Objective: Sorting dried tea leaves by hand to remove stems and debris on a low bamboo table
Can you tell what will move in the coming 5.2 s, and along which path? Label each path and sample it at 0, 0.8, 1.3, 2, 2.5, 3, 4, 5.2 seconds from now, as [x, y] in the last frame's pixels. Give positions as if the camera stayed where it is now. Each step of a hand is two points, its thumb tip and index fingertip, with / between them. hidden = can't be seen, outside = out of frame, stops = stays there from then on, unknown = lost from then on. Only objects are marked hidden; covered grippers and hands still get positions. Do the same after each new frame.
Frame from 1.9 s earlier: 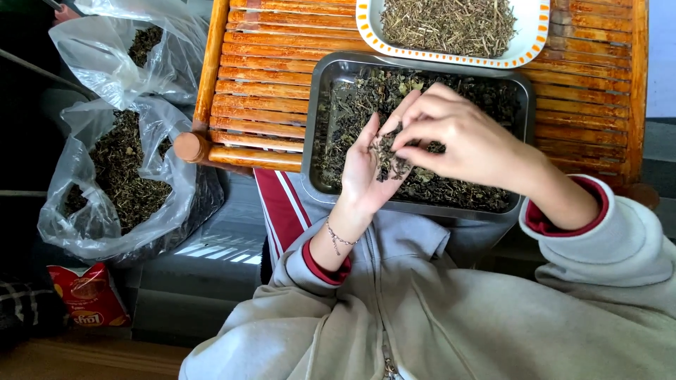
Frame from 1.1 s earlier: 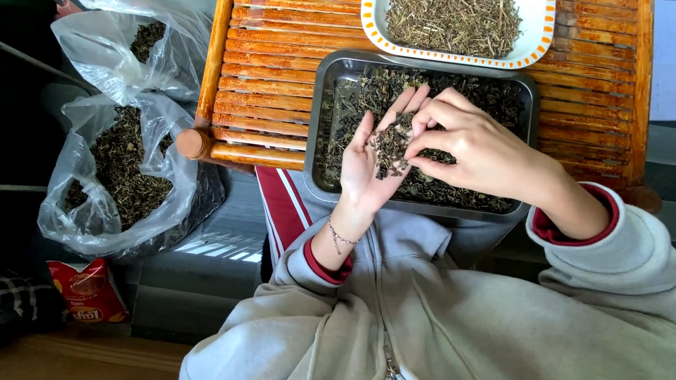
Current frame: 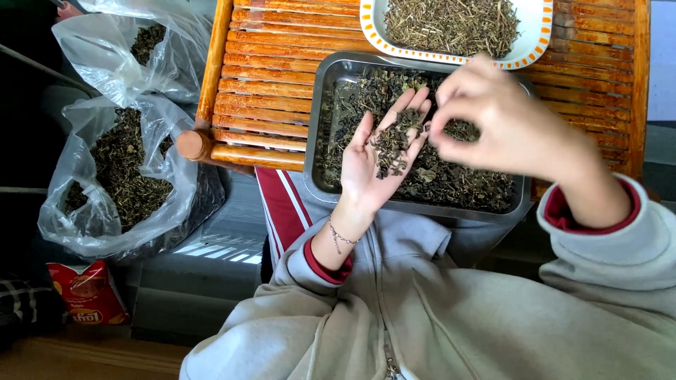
handful of dried tea leaves: [393, 145] [389, 151] [389, 154] [398, 161] [407, 164] [409, 154] [398, 157] [394, 162]
left hand: [372, 111]/[411, 89] [377, 114]/[416, 96] [377, 119]/[415, 106] [392, 114]/[440, 98] [405, 118]/[447, 99] [403, 117]/[412, 120] [393, 126]/[403, 129] [387, 130]/[393, 135]
right hand: [443, 137]/[444, 132] [401, 171]/[392, 163] [403, 172]/[395, 166] [408, 164]/[416, 159] [409, 166]/[423, 155] [420, 133]/[431, 126] [423, 116]/[430, 114] [421, 116]/[429, 122]

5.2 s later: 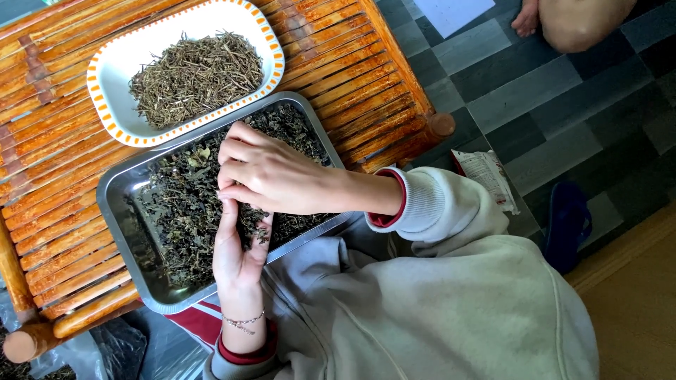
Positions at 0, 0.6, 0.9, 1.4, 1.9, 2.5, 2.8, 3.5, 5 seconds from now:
handful of dried tea leaves: [250, 223] [248, 225] [249, 226] [240, 225] [231, 226] [231, 221] [244, 226] [222, 245] [221, 223]
left hand: [222, 201]/[234, 200] [220, 202]/[229, 194] [219, 201]/[229, 196] [219, 200]/[229, 184] [201, 206]/[218, 170] [188, 201]/[218, 169] [200, 204]/[227, 186] [170, 194]/[203, 202] [181, 208]/[198, 163]
right hand: [223, 190]/[237, 187] [224, 196]/[234, 190] [224, 194]/[233, 191] [215, 171]/[222, 172] [238, 66]/[240, 70] [218, 199]/[212, 198] [213, 216]/[218, 212] [214, 206]/[218, 207] [228, 103]/[222, 99]

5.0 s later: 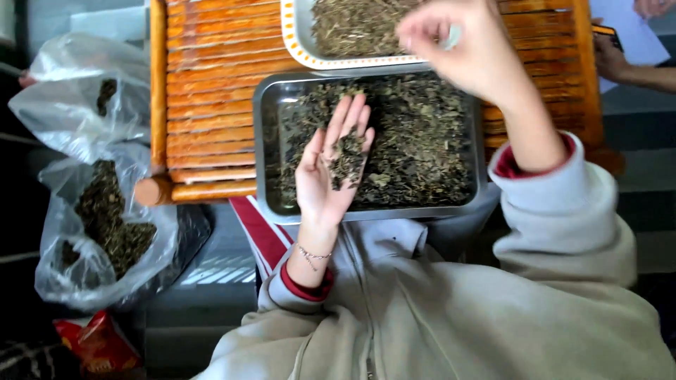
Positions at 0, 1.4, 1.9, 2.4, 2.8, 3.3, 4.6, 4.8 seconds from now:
handful of dried tea leaves: [348, 159] [348, 167] [347, 170] [339, 174] [342, 174] [341, 176] [345, 164] [347, 162]
left hand: [322, 131]/[349, 95] [331, 129]/[351, 113] [328, 126]/[346, 130] [323, 133]/[338, 136] [325, 137]/[339, 141] [321, 136]/[338, 137] [332, 134]/[356, 104] [325, 128]/[353, 95]
right hand: [406, 43]/[403, 36] [363, 134]/[364, 133] [352, 124]/[357, 128] [364, 117]/[362, 113] [364, 120]/[363, 119] [370, 120]/[367, 125] [408, 16]/[403, 16] [407, 11]/outside

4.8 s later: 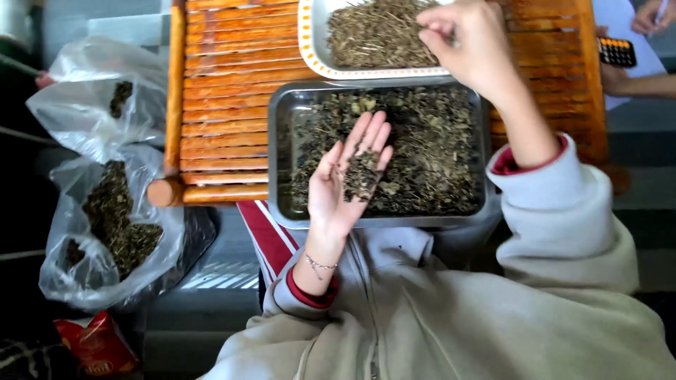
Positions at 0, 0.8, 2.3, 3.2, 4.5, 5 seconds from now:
handful of dried tea leaves: [361, 175] [360, 175] [341, 178] hidden hidden hidden
small pinch of dried tea leaves: hidden hidden hidden hidden [433, 145] [414, 147]
left hand: [341, 142]/[369, 112] [327, 132]/[373, 114] [328, 146]/[340, 115] [371, 145]/[371, 108] [348, 172]/[343, 141] [355, 155]/[351, 126]
right hand: [424, 33]/[417, 23] [371, 173]/[363, 164] [364, 166]/[362, 163] [397, 169]/[392, 156] [421, 150]/[417, 140] [410, 145]/[402, 132]

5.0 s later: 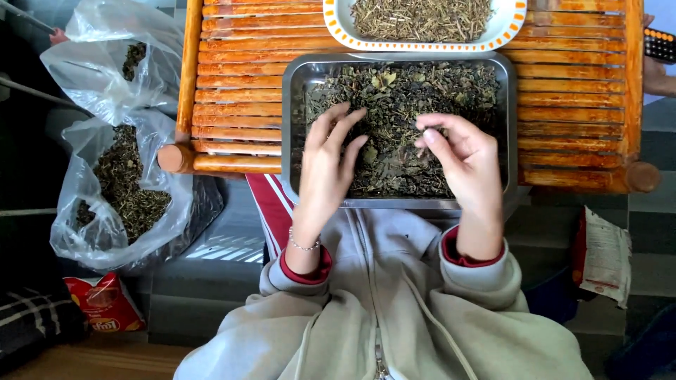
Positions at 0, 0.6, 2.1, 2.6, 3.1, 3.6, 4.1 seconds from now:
small pinch of dried tea leaves: [431, 137] [391, 145] [390, 155] [381, 139] [381, 141] [383, 131] [392, 120]
left hand: [369, 142]/[366, 111] [373, 117]/[404, 95] [357, 113]/[407, 93] [376, 151]/[389, 76] [366, 111]/[392, 74] [358, 109]/[398, 82] [368, 114]/[397, 77]
right hand: [426, 134]/[419, 120] [439, 125]/[393, 101] [390, 135]/[393, 131] [449, 95]/[440, 87] outside/[478, 2] [390, 136]/[387, 123] [424, 112]/[419, 100]

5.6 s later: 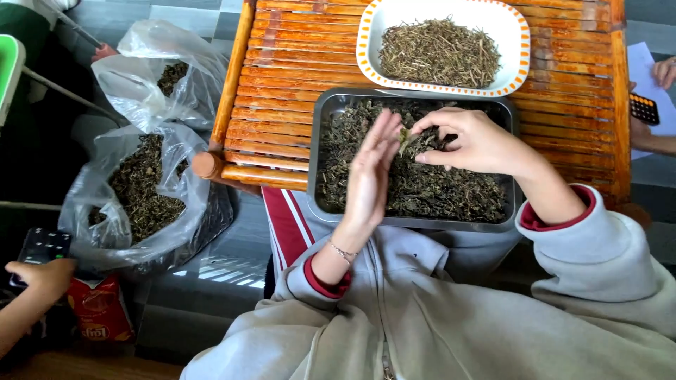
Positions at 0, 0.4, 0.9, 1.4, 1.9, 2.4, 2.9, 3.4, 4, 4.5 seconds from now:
clump of dark dried tea leaves: hidden [442, 158] [424, 162] [408, 164] [406, 163] [406, 163] [408, 163] [402, 161] [394, 158] [395, 163]
left hand: [382, 143]/[387, 109] [376, 144]/[379, 112] [394, 137]/[417, 124] [395, 141]/[420, 134] [397, 141]/[426, 121] [396, 141]/[424, 122] [400, 143]/[429, 124] [398, 144]/[423, 122] [387, 140]/[407, 121] [391, 137]/[404, 133]
right hand: [426, 155]/[415, 132] [434, 171]/[425, 148] [418, 176]/[407, 152] [432, 166]/[423, 151] [423, 187]/[422, 180] [422, 189]/[421, 178] [422, 190]/[423, 184] [418, 195]/[422, 186] [423, 180]/[430, 176] [441, 151]/[444, 155]

